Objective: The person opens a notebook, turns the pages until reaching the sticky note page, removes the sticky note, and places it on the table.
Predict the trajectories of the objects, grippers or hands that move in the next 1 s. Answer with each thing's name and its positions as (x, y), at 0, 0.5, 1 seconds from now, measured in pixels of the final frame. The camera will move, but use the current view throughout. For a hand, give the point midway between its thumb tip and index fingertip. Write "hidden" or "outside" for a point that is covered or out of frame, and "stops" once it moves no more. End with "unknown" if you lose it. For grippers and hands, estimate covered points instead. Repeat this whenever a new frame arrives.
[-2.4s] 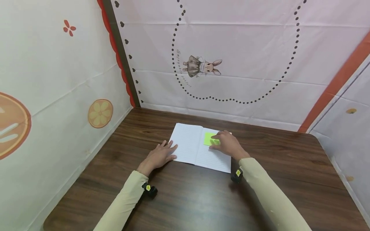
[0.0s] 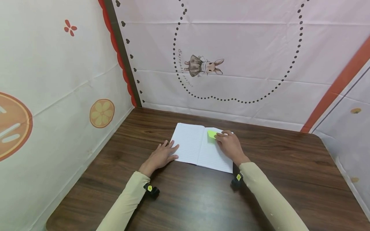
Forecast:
yellow-green sticky note: (212, 135) (229, 137) (244, 145)
right hand: (214, 139) (231, 140) (247, 148)

